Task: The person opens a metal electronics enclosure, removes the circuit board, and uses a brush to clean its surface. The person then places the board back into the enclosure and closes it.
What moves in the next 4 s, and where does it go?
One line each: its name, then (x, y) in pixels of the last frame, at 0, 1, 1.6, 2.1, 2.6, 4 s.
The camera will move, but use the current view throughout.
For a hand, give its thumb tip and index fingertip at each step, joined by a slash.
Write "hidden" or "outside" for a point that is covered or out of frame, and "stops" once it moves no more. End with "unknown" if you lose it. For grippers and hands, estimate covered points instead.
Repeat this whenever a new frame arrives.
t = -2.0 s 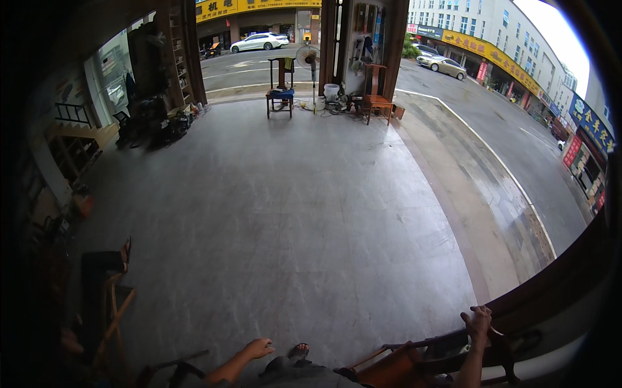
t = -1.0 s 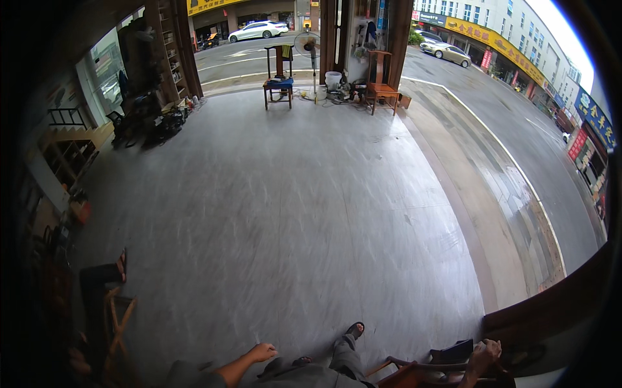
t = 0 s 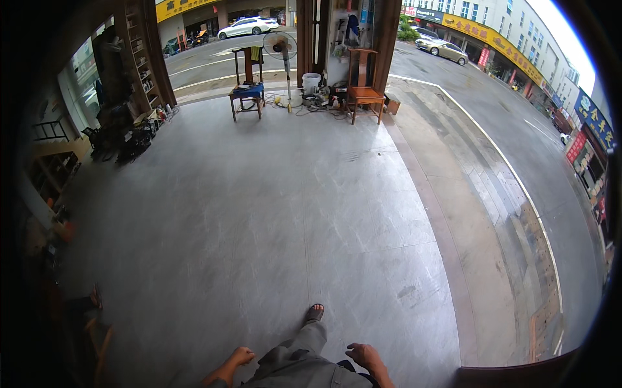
left hand: (256, 354)/(254, 356) (328, 240)/(324, 242) (348, 189)/(344, 192) (365, 136)/(362, 139) (372, 127)/(369, 131) (389, 100)/(382, 105)
right hand: (347, 351)/(348, 346) (410, 264)/(410, 267) (413, 207)/(411, 210) (419, 179)/(418, 182) (424, 121)/(424, 124) (407, 102)/(407, 105)

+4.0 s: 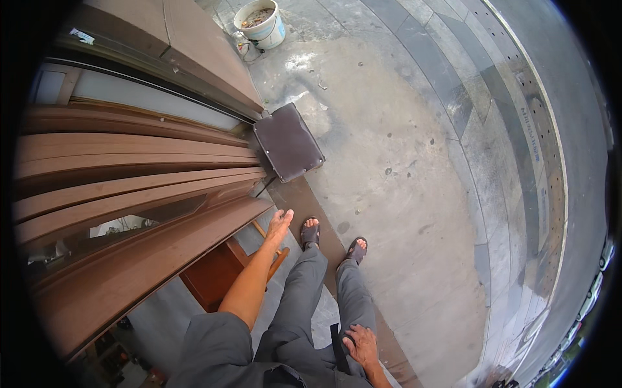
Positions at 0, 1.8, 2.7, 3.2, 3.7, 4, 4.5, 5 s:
small wooden stool with dark padded top: (288, 143) (295, 293) (188, 376) (165, 347) (169, 306) (176, 296) stops
reddish wooden chair with carved back: (216, 275) (216, 275) (216, 275) (216, 275) (216, 275) (216, 275) (216, 275) (213, 261)
left hand: (292, 210)/(281, 211) (293, 350)/(296, 337) (206, 384)/(210, 372) (183, 350)/(188, 344) (184, 308)/(190, 303) (195, 299)/(200, 294) (222, 326)/(224, 323) (233, 349)/(232, 347)
right hand: (345, 338)/(347, 332) (318, 300)/(329, 291) (189, 368)/(187, 355) (194, 341)/(187, 330) (237, 345)/(233, 337) (235, 347)/(233, 341) (237, 330)/(237, 327) (242, 277)/(243, 273)

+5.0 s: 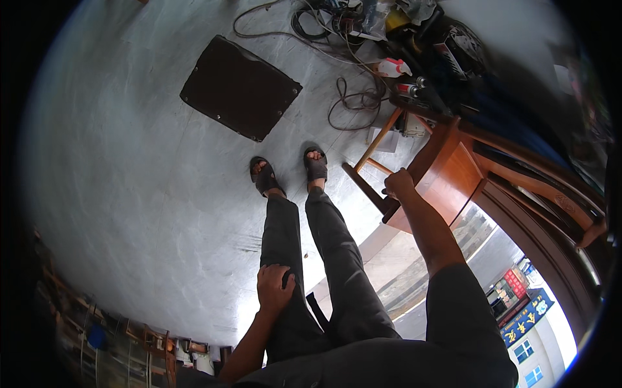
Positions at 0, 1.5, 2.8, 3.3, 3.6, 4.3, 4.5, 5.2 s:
reddish wooden chair with carved back: (439, 182) (412, 175) (396, 162) (386, 153) (379, 147) stops
metal enclosure base with green circuit board: hidden hidden (438, 126) (438, 126) (438, 126) (417, 110) (417, 109) (445, 134)
metal enclosure lid with burn mark inside: hidden hidden (441, 129) (441, 129) (441, 129) (421, 113) (421, 111) (449, 137)
left hand: (293, 277)/(288, 270) (372, 185)/(352, 158) (421, 170)/(440, 153) (419, 171)/(437, 152) (422, 174)/(436, 153) (427, 185)/(434, 158) (426, 187)/(433, 159) (424, 182)/(433, 156)
right hand: (385, 193)/(392, 191) (427, 213)/(427, 215) (399, 197)/(417, 196) (401, 198)/(417, 197) (409, 194)/(397, 192) (399, 118)/(394, 120) (401, 114)/(394, 117) (421, 135)/(415, 132)

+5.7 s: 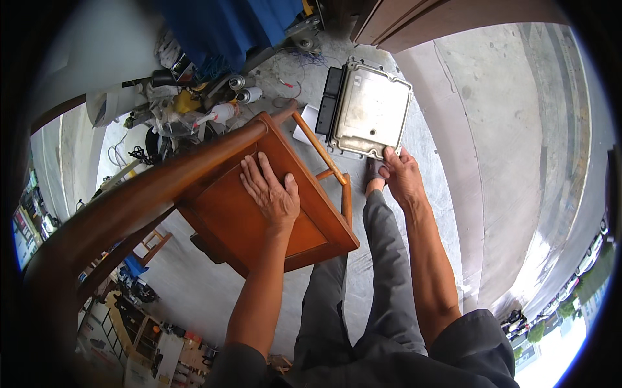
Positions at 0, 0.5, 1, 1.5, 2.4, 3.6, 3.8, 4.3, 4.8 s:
metal enclosure base with green circuit board: (365, 111) (290, 310) outside outside outside outside outside outside outside
metal enclosure lid with burn mark inside: (372, 110) (294, 322) outside outside hidden outside hidden hidden outside
left hand: (287, 174)/(262, 153) (274, 271)/(293, 242) (260, 350)/(261, 328) outside/(257, 366) outside outside/(242, 385) outside outside/(231, 385) outside/(235, 381)
right hand: (386, 148)/(382, 144) (361, 259)/(355, 248) (327, 305)/(328, 271) outside/(296, 381) outside outside outside outside outside/(490, 385)

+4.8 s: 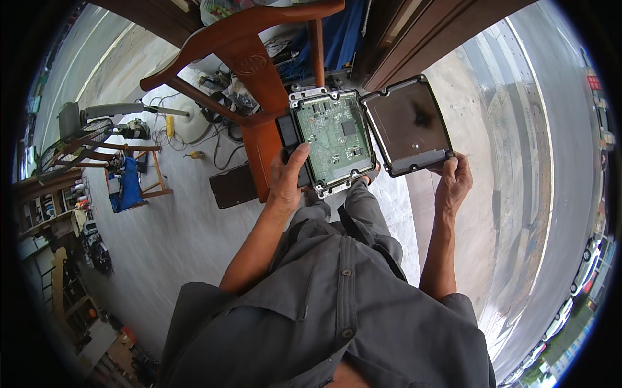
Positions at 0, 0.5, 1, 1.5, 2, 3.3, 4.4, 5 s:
metal enclosure base with green circuit board: (331, 140) (439, 110) (488, 126) (483, 124) (466, 132) (376, 169) (303, 191) (299, 175)
metal enclosure lid with burn mark inside: (408, 126) (475, 178) (480, 191) (497, 177) (520, 173) (464, 141) (360, 149) (338, 130)
left hand: (305, 147)/(307, 143) (418, 122)/(427, 102) (473, 121)/(486, 116) (473, 123)/(477, 113) (460, 125)/(452, 122) (345, 179)/(343, 168) (298, 190)/(292, 177) (293, 170)/(293, 162)
right hand: (453, 157)/(444, 154) (487, 199)/(486, 199) (490, 187)/(490, 189) (504, 184)/(504, 185) (531, 202)/(526, 198) (506, 136)/(498, 141) (385, 141)/(382, 144) (370, 131)/(367, 132)

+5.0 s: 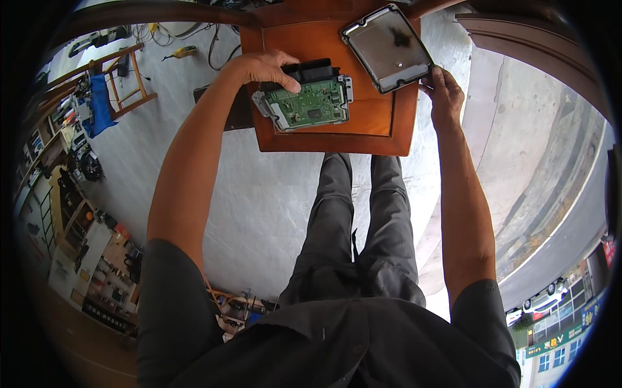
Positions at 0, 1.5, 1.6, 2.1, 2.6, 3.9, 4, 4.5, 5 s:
metal enclosure base with green circuit board: (306, 100) (315, 89) (315, 89) (316, 88) (317, 88) (319, 87) (318, 88) stops
left hand: (297, 92)/(301, 78) (285, 122)/(287, 117) (285, 121)/(286, 115) (288, 123)/(285, 114) (286, 121)/(285, 112) (282, 112)/(284, 106) (284, 113)/(286, 107) (283, 117)/(285, 105) (286, 122)/(289, 116)
right hand: (436, 68)/(428, 67) (416, 95)/(425, 89) (402, 106)/(404, 101) (356, 117)/(358, 107) (353, 121)/(355, 108) stops

